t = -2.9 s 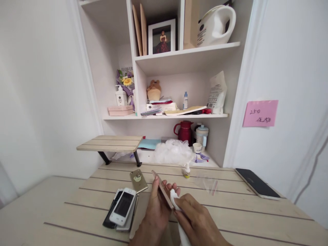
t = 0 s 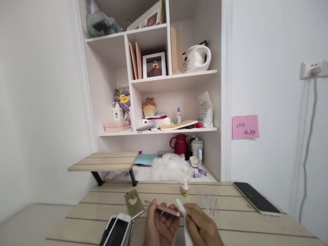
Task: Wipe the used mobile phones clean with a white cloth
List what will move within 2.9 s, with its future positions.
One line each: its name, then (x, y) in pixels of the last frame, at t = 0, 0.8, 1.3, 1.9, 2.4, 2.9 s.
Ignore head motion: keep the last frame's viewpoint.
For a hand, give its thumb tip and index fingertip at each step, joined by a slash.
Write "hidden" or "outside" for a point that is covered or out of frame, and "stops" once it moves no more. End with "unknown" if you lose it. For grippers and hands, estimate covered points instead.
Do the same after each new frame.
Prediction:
rose gold smartphone: (164, 208) (173, 223) (180, 235) (182, 239) hidden hidden
white cloth: (186, 228) (184, 245) outside (201, 244) outside outside
right hand: (187, 218)/(178, 211) (186, 228)/(174, 215) (192, 210)/(183, 201) (195, 206)/(187, 199) (194, 216)/(183, 205) (193, 214)/(180, 203)

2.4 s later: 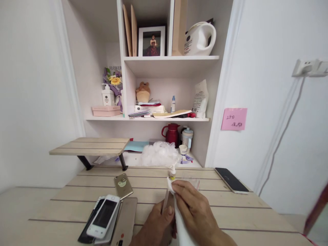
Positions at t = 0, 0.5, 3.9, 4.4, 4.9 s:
rose gold smartphone: hidden hidden hidden (173, 213) (166, 204)
white cloth: (180, 221) (182, 222) (190, 235) (192, 244) outside
right hand: (180, 197)/(170, 188) (179, 195)/(168, 186) (181, 193)/(180, 204) (182, 192)/(178, 194) (173, 201)/(173, 211)

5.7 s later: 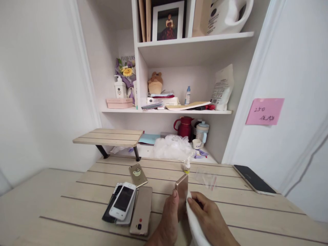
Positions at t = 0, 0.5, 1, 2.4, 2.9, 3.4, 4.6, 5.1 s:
rose gold smartphone: (182, 196) (181, 196) (179, 194) (175, 194) (176, 193) (177, 192) (177, 191) (172, 189)
white cloth: (195, 224) (194, 217) (193, 214) (198, 217) (191, 222) (198, 219) (190, 217) (185, 215)
left hand: (176, 191)/(184, 189) (177, 196)/(178, 190) (172, 188)/(176, 184) (167, 185)/(180, 183) unknown
right hand: (188, 198)/(187, 204) (189, 195)/(187, 202) (188, 194)/(187, 201) (190, 182)/(188, 187) (187, 195)/(173, 191) (192, 188)/(180, 178) (192, 194)/(178, 183) (183, 190)/(178, 188)

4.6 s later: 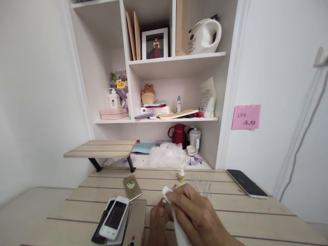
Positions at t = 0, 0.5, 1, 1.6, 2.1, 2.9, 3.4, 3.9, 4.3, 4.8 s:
rose gold smartphone: (171, 202) (166, 200) (161, 199) (156, 196) (153, 194) (157, 190) (159, 172) (164, 174) (170, 174) (157, 181)
white cloth: (178, 227) (177, 226) (177, 221) (181, 233) (180, 235) (186, 229) (195, 210) (191, 214) (197, 212) (191, 208)
right hand: (181, 202)/(167, 193) (175, 200)/(170, 198) (174, 200)/(172, 201) (178, 212)/(171, 208) (167, 209)/(165, 206) (172, 193)/(165, 191) (193, 173)/(186, 169) (187, 184)/(180, 177) (195, 173)/(190, 176) (188, 176)/(184, 173)

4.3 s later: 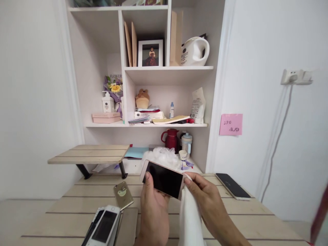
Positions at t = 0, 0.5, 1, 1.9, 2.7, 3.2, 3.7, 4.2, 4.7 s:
rose gold smartphone: (163, 180) (151, 187) (153, 188) (172, 210) (174, 215) (165, 239) stops
white cloth: (189, 217) (184, 214) (173, 213) (168, 199) (193, 229) outside outside outside outside
left hand: (149, 174)/(157, 165) (128, 173)/(146, 163) (135, 174)/(151, 164) (168, 178)/(177, 185) (176, 182)/(179, 188) (169, 202)/(165, 217) unknown
right hand: (187, 178)/(183, 182) (180, 182)/(176, 179) (171, 202)/(162, 193) (175, 203)/(166, 207) (182, 193)/(174, 193) (162, 225)/(159, 235) (164, 237)/(158, 238) (177, 239)/(169, 238) (180, 238)/(170, 238)

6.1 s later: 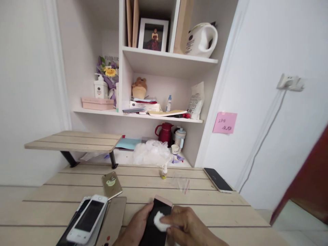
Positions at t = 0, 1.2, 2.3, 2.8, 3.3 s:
rose gold smartphone: (156, 225) (156, 228) (153, 223) (155, 232) (153, 221)
white cloth: (161, 221) (161, 241) (163, 236) (183, 243) (158, 242)
left hand: (159, 200)/(162, 214) (158, 201)/(161, 219) (157, 200)/(160, 220) (157, 204)/(162, 227) (156, 201)/(159, 222)
right hand: (171, 230)/(164, 238) (166, 241)/(158, 244) (164, 237)/(155, 233) (175, 205)/(167, 197) outside/(151, 244)

